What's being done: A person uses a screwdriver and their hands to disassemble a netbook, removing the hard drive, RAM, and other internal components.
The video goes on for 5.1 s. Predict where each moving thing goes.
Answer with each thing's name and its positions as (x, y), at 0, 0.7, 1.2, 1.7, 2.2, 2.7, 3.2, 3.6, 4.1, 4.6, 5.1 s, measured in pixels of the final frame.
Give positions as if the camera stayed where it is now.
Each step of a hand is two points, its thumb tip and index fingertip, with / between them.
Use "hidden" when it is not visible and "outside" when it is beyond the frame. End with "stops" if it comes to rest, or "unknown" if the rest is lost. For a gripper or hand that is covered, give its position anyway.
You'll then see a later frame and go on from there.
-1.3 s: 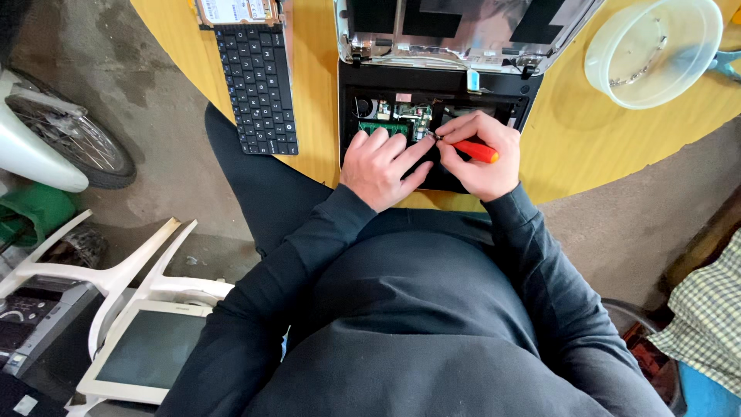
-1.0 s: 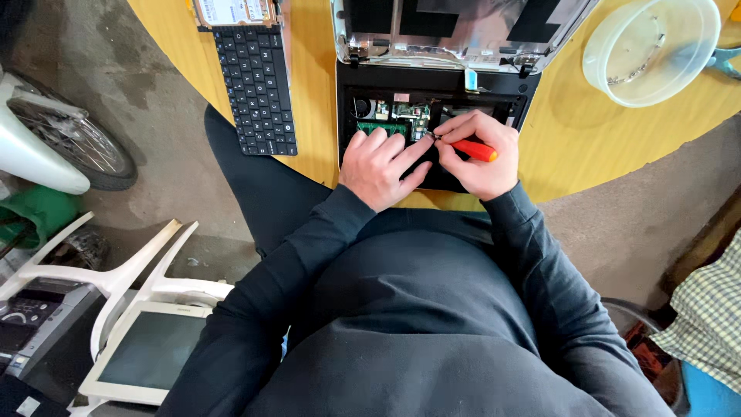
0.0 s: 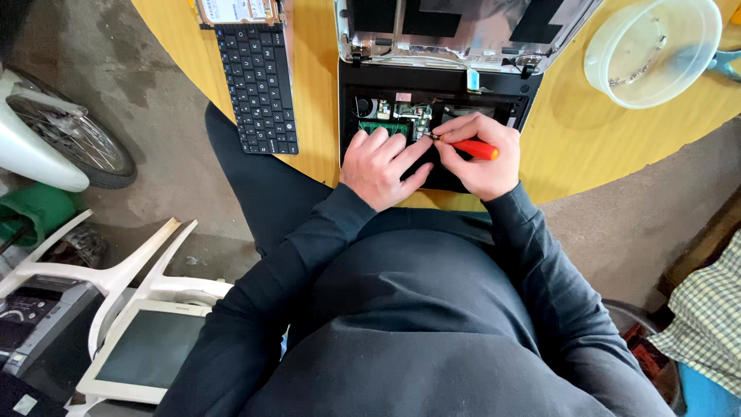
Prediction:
right hand: (436, 140)/(445, 142) (435, 140)/(443, 143) (437, 140)/(449, 144) (436, 141)/(447, 144) (436, 142)/(446, 145) (435, 142)/(443, 143) (435, 141)/(443, 143) (438, 139)/(450, 144) (435, 142)/(444, 143) (436, 142)/(446, 145) (448, 141)/(460, 144)

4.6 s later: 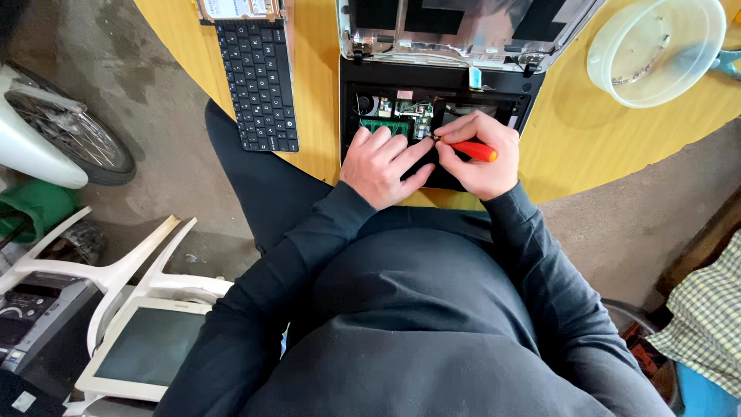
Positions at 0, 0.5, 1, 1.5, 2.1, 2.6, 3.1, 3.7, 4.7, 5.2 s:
red and orange screwdriver: (467, 147) (474, 146) (476, 147) (475, 144) (473, 147) (472, 145) (471, 145) (469, 146) (469, 147) (478, 161)
left hand: (434, 163)/(435, 141) (425, 153)/(419, 142) (427, 155)/(419, 144) (427, 154)/(418, 138) (427, 156)/(431, 143) (425, 151)/(424, 139) (425, 152)/(424, 139) (426, 154)/(423, 142) (426, 156)/(428, 139) (424, 160)/(431, 148)
right hand: (437, 140)/(447, 143) (449, 139)/(461, 142) (461, 141)/(468, 143) (463, 139)/(467, 138) (458, 143)/(464, 144) (458, 140)/(464, 141) (456, 142)/(462, 142) (455, 146)/(459, 142) (455, 151)/(457, 148) (465, 163)/(467, 157)

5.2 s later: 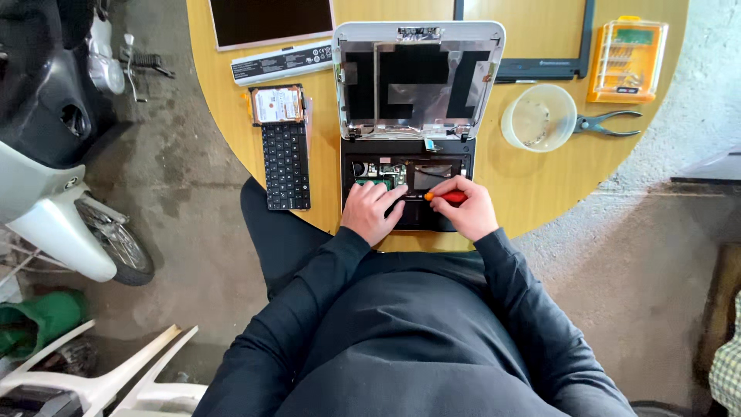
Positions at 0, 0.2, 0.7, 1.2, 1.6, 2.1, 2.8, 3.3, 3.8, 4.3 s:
red and orange screwdriver: (443, 197) (449, 202) (455, 206) (459, 208) (470, 199) (463, 199) (464, 198) (463, 199) (463, 199) (488, 211)
left hand: (403, 200)/(406, 189) (405, 201)/(409, 183) (402, 214)/(406, 198) (400, 219)/(404, 198) (392, 220)/(391, 202) (405, 215)/(405, 190) (406, 185)/(403, 188) (405, 184)/(403, 189) (421, 191)/(413, 193) (372, 225)/(352, 235)
right hand: (434, 200)/(435, 195) (439, 205)/(440, 200) (445, 208)/(449, 203) (450, 206)/(459, 201) (454, 201)/(486, 180) (457, 200)/(470, 182) (461, 197)/(469, 183) (460, 198)/(468, 184) (460, 198)/(468, 184) (500, 187)/(482, 192)

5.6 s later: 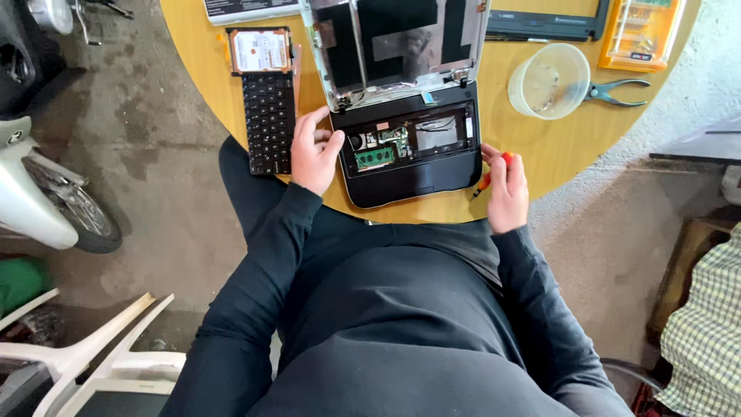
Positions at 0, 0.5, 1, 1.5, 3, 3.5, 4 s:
red and orange screwdriver: (493, 174) (494, 161) (498, 152) (501, 157) (489, 168) (482, 164) (476, 160)
open black and white netbook: (403, 93) (406, 93) (393, 92) (371, 94) (363, 100) stops
left hand: (340, 132)/(326, 107) (352, 142)/(330, 114) (333, 151)/(315, 131) (333, 148)/(306, 121) (425, 183)/(442, 115) (422, 185)/(434, 114) (420, 187)/(435, 116)
right hand: (503, 155)/(492, 163) (504, 138)/(492, 147) (510, 133)/(498, 137) (519, 140)/(505, 145) (475, 166)/(490, 163) (466, 165)/(465, 170) (470, 162)/(472, 160)

